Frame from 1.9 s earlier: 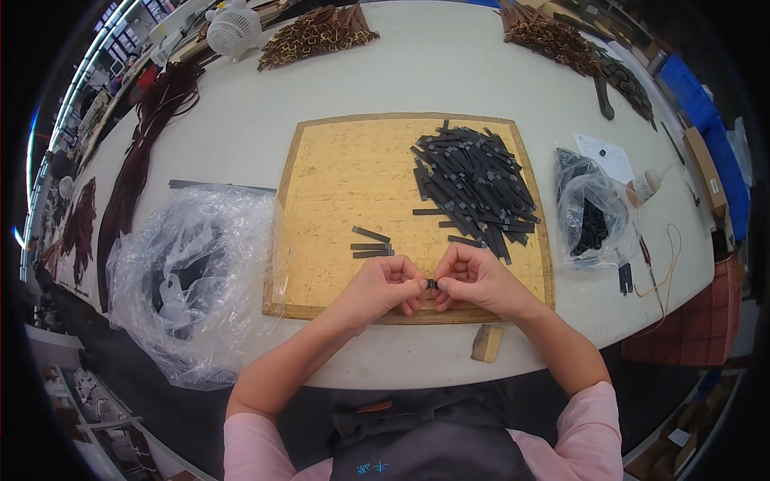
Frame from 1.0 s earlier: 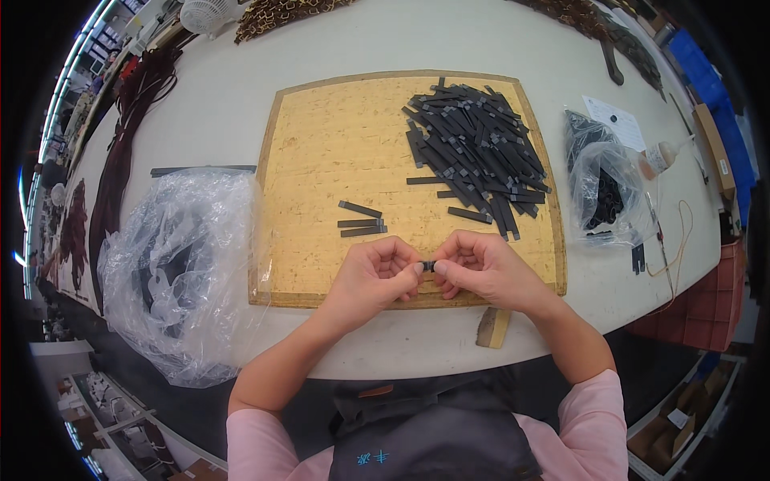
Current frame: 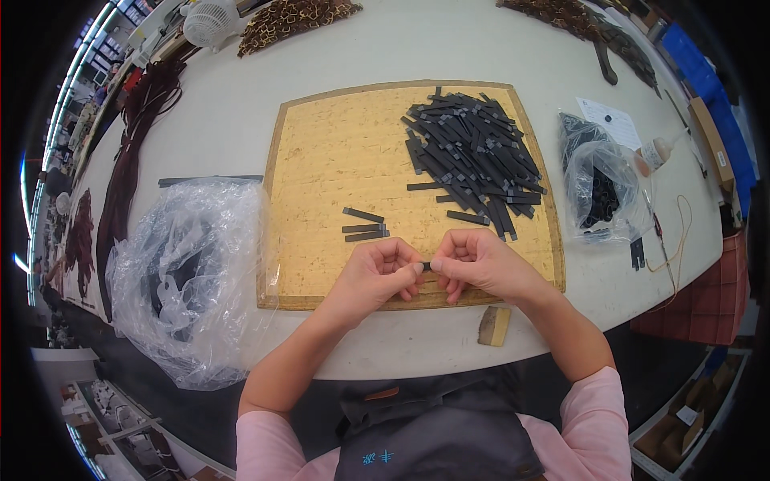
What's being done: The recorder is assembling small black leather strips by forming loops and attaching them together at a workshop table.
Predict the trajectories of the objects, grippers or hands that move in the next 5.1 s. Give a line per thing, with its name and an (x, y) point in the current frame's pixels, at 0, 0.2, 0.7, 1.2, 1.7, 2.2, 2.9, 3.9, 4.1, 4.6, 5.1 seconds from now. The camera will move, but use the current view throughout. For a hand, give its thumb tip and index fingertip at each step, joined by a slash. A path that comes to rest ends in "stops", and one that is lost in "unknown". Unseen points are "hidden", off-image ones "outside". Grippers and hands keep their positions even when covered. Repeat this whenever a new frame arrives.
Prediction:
small black leather strip loop: (427, 266) (427, 266) (426, 266) (426, 266) (426, 265) (427, 266) (431, 282) (434, 283) (436, 285) (431, 278) (428, 273)
left hand: (421, 265)/(420, 267) (421, 266)/(420, 268) (422, 264)/(421, 267) (421, 266)/(420, 268) (422, 264)/(419, 268) (423, 267)/(420, 270) (425, 292)/(425, 282) (416, 293)/(427, 278) (416, 294)/(428, 279) (412, 286)/(423, 269) (415, 280)/(423, 266)

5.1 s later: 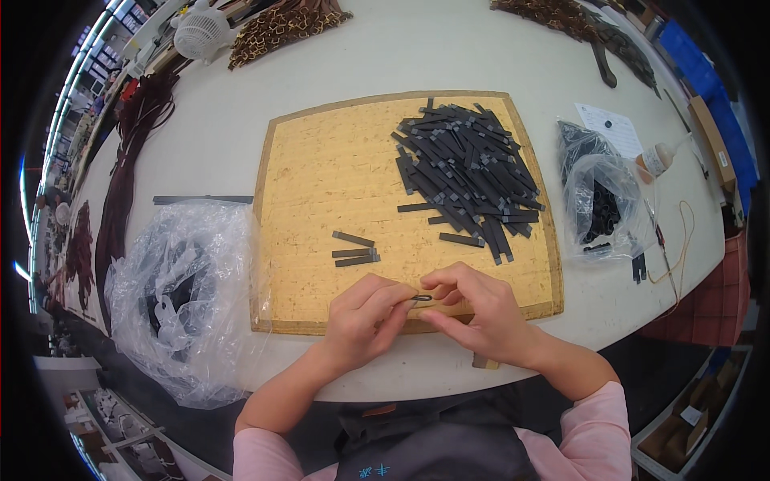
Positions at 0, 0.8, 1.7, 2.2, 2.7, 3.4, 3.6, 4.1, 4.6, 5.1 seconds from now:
small black leather strip loop: (420, 298) (431, 317) (436, 308) (430, 300) (428, 297) (428, 296) (425, 290) (430, 302) (430, 299) (428, 291)
left hand: (407, 305)/(414, 292) (427, 326)/(428, 310) (419, 318)/(428, 308) (414, 307)/(420, 294) (418, 304)/(419, 294) (417, 303)/(421, 292) (413, 300)/(417, 285) (416, 308)/(417, 299) (419, 303)/(421, 293) (420, 297)/(420, 288)
right hand: (429, 308)/(434, 298) (434, 313)/(447, 316) (434, 311)/(440, 309) (433, 298)/(435, 299) (428, 301)/(429, 297) (427, 295)/(431, 292) (433, 292)/(430, 287) (440, 306)/(431, 292) (440, 301)/(431, 286) (435, 296)/(428, 280)

